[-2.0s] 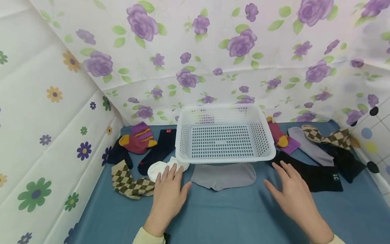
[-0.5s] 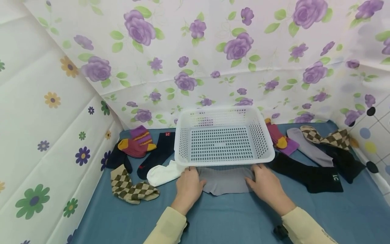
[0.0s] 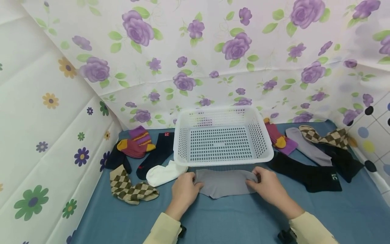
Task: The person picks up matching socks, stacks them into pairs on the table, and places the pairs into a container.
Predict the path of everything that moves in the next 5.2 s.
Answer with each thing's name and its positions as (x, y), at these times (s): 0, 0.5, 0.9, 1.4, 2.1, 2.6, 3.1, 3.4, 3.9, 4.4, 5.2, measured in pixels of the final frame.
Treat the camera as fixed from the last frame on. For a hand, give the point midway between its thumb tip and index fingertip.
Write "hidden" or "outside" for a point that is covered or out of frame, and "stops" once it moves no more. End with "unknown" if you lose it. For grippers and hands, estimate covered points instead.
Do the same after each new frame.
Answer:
gray sock: (224, 183) (225, 187) (227, 194) (228, 197) stops
gray sock: (308, 146) (308, 146) (308, 146) (308, 146) (308, 146) (308, 146) (308, 146) (308, 146) (308, 146) (295, 137) (291, 136)
left hand: (197, 183) (196, 183) (196, 188) (196, 192) (197, 183) (198, 184) (197, 189) stops
right hand: (246, 179) (248, 182) (251, 188) (252, 191) (252, 188) (252, 189) (264, 174) (282, 154) (299, 150) (304, 149) (297, 134)

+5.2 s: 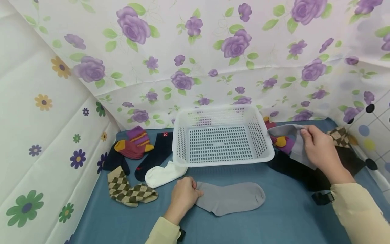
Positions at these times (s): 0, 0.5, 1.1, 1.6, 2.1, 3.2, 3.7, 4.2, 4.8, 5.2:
gray sock: (230, 199) (229, 198) (234, 206) stops
gray sock: (297, 139) (274, 148) (244, 176) (228, 187) (232, 187) (230, 192) (235, 189) (229, 186) (229, 196) (229, 197)
left hand: (197, 190) (197, 191) (219, 176) (217, 177) (223, 174) (228, 194) (210, 197) (193, 182) (195, 189) (195, 190)
right hand: (298, 133) (278, 144) (240, 169) (228, 174) (231, 177) (234, 162) (243, 173) (254, 179) (254, 193) (256, 193)

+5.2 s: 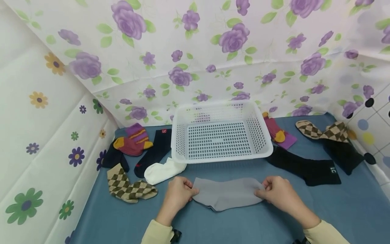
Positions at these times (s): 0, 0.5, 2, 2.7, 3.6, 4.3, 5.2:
gray sock: (227, 198) (226, 197) (228, 187) (229, 192) (225, 154) (220, 134) (218, 137)
gray sock: (226, 193) (225, 193) (228, 186) (229, 191) (226, 152) (221, 134) (219, 138)
left hand: (194, 187) (195, 186) (205, 182) (206, 180) (198, 151) (193, 134) (192, 132)
right hand: (254, 189) (247, 182) (249, 185) (247, 184) (248, 143) (245, 132) (240, 132)

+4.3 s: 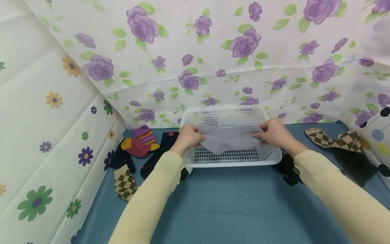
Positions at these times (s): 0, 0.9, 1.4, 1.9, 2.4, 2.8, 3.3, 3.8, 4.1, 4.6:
gray sock: (229, 139) (226, 143) (225, 146) hidden hidden hidden hidden hidden hidden hidden
gray sock: (229, 138) (226, 142) stops
black sock with green logo: (286, 165) (286, 165) (286, 165) (286, 165) (286, 165) (286, 165) (286, 165) (286, 165) (286, 165) (309, 171)
left hand: (200, 137) (199, 136) (197, 136) (197, 126) (201, 145) (200, 165) (199, 176) (200, 178) (202, 180) (204, 182)
right hand: (253, 137) (247, 137) (248, 136) (252, 126) (260, 149) (260, 166) (270, 174) (290, 167) (293, 172) (297, 178)

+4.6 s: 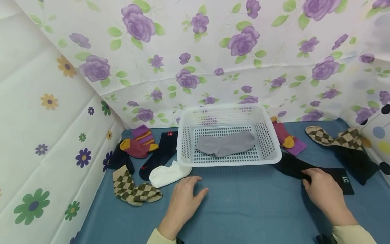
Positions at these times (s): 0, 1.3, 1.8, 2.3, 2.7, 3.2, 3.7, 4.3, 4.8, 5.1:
black sock with green logo: (309, 171) (236, 195) (233, 188) (246, 198) (250, 186) (245, 189) (238, 188) (237, 193) stops
left hand: (203, 182) (232, 200) (230, 182) (239, 190) (233, 197) (216, 187) (205, 176) (205, 180) stops
right hand: (297, 177) (242, 185) (240, 190) (241, 177) (255, 171) (268, 176) (266, 174) (262, 185) (261, 188) (261, 188)

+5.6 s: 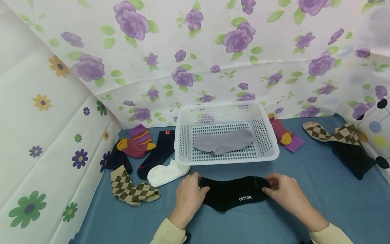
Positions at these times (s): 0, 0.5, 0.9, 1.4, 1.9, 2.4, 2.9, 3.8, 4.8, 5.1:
black sock with green logo: (353, 159) (353, 159) (353, 159) (341, 153) (331, 154) (307, 162) (269, 172) (235, 182) (235, 171) (234, 170)
left hand: (203, 181) (202, 184) (202, 184) (202, 184) (202, 184) (202, 184) (216, 173) (229, 171) (201, 162) (198, 162)
right hand: (259, 183) (283, 163) (327, 147) (335, 156) (328, 134) (301, 134) (258, 153) (232, 177) (253, 178) (252, 175)

